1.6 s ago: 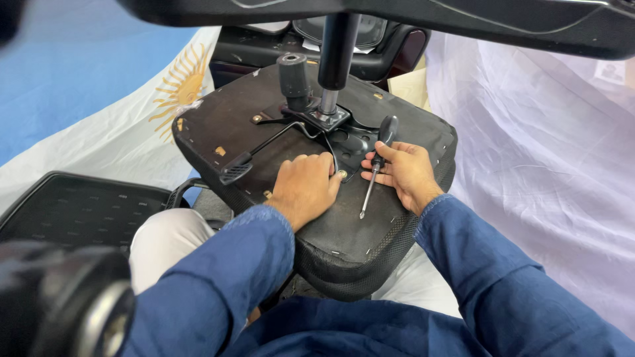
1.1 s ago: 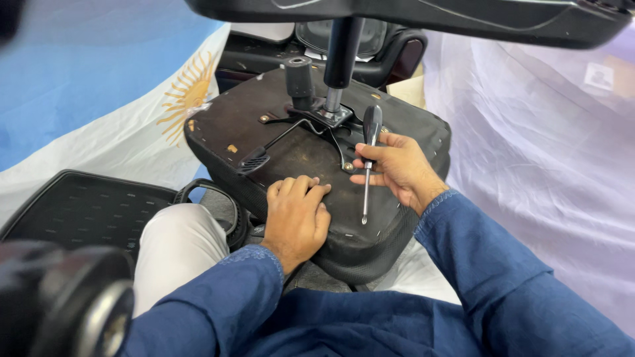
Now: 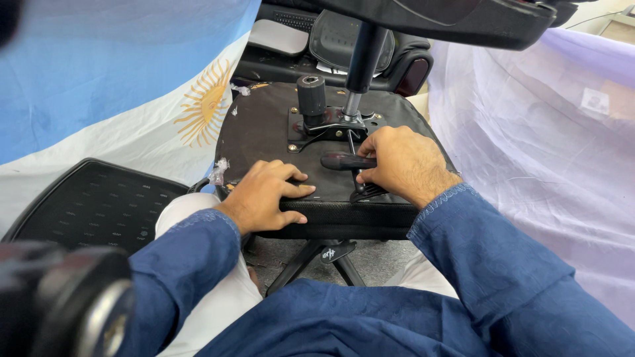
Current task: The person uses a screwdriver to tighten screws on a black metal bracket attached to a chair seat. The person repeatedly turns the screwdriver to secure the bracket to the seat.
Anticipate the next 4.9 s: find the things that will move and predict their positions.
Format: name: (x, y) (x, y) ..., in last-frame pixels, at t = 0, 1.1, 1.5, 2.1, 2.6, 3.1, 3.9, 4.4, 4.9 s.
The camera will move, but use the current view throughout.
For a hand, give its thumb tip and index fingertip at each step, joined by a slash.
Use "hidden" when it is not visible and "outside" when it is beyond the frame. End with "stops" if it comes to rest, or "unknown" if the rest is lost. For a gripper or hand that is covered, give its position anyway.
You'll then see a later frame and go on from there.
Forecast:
black-handled screwdriver: (353, 163) (378, 108) (404, 100) (405, 107) (408, 112) (415, 112) (424, 108) (430, 113) (416, 104)
black office chair seat with metal bracket: (332, 151) (334, 142) (348, 134) (368, 129) stops
left hand: (304, 222)/(313, 190) (374, 200)/(370, 194) (376, 152)/(381, 144) (385, 157)/(387, 153) (393, 163)/(391, 157) (393, 161)/(394, 156) (404, 160)/(402, 157) (407, 155)/(408, 154) (404, 154)/(401, 162)
right hand: (360, 182)/(364, 156) (374, 112)/(368, 114) (394, 108)/(394, 96) (397, 117)/(397, 105) (397, 126)/(401, 111) (414, 128)/(427, 119) (418, 122)/(417, 100) (413, 131)/(420, 123) (408, 112)/(418, 83)

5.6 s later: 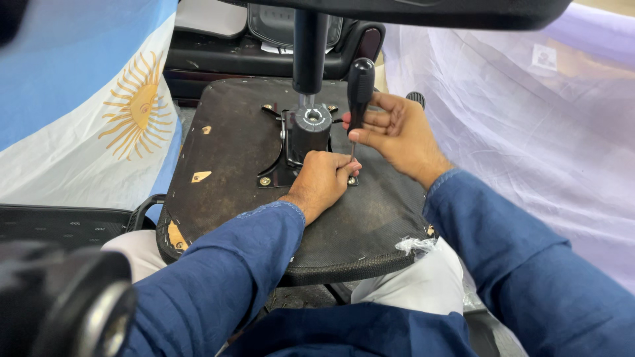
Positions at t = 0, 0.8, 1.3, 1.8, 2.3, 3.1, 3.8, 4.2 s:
black-handled screwdriver: (357, 113) (366, 110) (366, 110) (368, 111) (370, 114) (367, 110) (362, 109) (373, 111)
right hand: (354, 134)/(353, 98) (356, 122)/(372, 83) (368, 112)/(364, 74) (361, 122)/(372, 99) (361, 131)/(360, 102) (364, 123)/(362, 86) (359, 123)/(355, 78) (355, 123)/(378, 90)

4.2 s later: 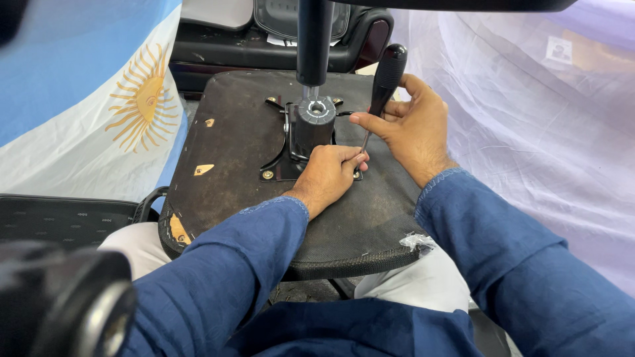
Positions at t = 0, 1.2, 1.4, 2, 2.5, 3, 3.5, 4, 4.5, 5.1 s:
right hand: (360, 115)/(384, 82) (354, 122)/(373, 93) (358, 125)/(376, 101) (360, 117)/(373, 81) (361, 117)/(372, 92) (357, 116)/(373, 76) (367, 123)/(360, 84) (350, 120)/(369, 98) (349, 123)/(356, 100) (357, 124)/(367, 100)

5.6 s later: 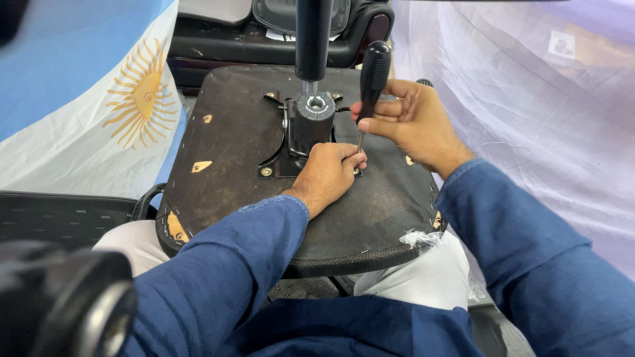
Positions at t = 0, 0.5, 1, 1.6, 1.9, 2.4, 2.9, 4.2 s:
black-handled screwdriver: (369, 99) (371, 97) (373, 97) (371, 101) (361, 102) (356, 103) (366, 100) (371, 98)
right hand: (364, 125)/(363, 88) (365, 117)/(361, 79) (358, 116)/(370, 79) (355, 117)/(376, 90) (348, 119)/(365, 86) (347, 121)/(359, 79) (368, 119)/(363, 78) (361, 114)/(367, 92)

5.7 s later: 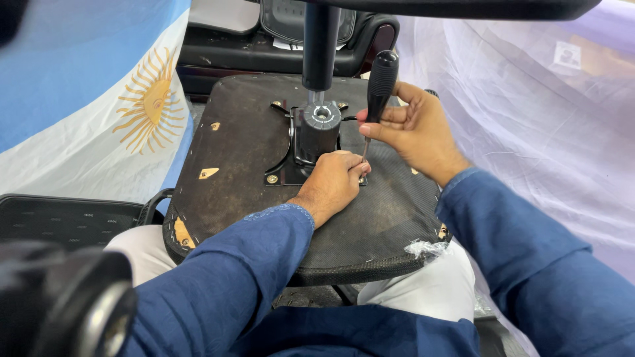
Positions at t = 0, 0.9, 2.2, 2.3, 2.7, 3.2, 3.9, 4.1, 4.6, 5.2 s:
black-handled screwdriver: (375, 107) (373, 105) (381, 112) (381, 123) (372, 151) (332, 128) (313, 109) (319, 107) (319, 110) (327, 104)
left hand: (368, 165)/(367, 171) (363, 160)/(365, 167) (320, 177)/(314, 173) (312, 180)/(304, 174) (282, 186)/(265, 162) (287, 197)/(277, 171) (322, 210)/(303, 186) (329, 209)/(309, 186) (316, 180)/(313, 156) (324, 163)/(326, 154)
right hand: (365, 129)/(369, 92) (367, 121)/(375, 86) (374, 118)/(377, 105) (374, 123)/(371, 122) (370, 138)/(366, 143) (320, 135)/(326, 113) (303, 120)/(303, 95) (310, 119)/(307, 92) (316, 124)/(308, 99) (321, 130)/(316, 101)

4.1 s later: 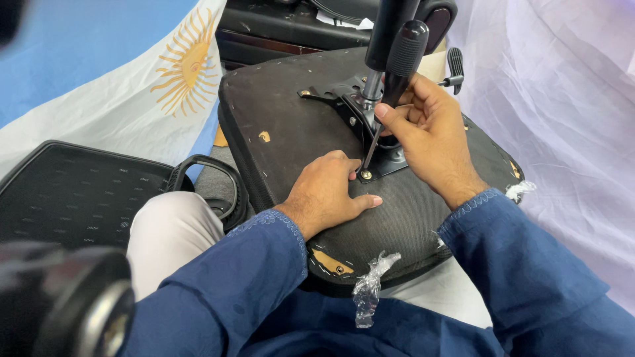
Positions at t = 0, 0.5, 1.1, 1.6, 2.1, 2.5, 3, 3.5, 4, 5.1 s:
black-handled screwdriver: (391, 95) (389, 98) (398, 93) (398, 105) (398, 98) (397, 100) (412, 103) (403, 99) (402, 96) (409, 100)
left hand: (379, 206)/(358, 178) (370, 172)/(368, 147) (380, 156)/(381, 146) (380, 162)/(382, 155) (381, 156)/(383, 153) (381, 159)/(383, 157) (383, 159)/(384, 158) (384, 159)/(383, 161) (380, 158)/(379, 165) (385, 159)/(383, 170)
right hand: (380, 108)/(380, 78) (384, 114)/(379, 85) (387, 121)/(386, 89) (389, 132)/(369, 95) (374, 123)/(379, 104) (386, 128)/(384, 104) (395, 120)/(387, 90) (385, 118)/(384, 93) (391, 120)/(401, 94) (394, 111)/(398, 71)

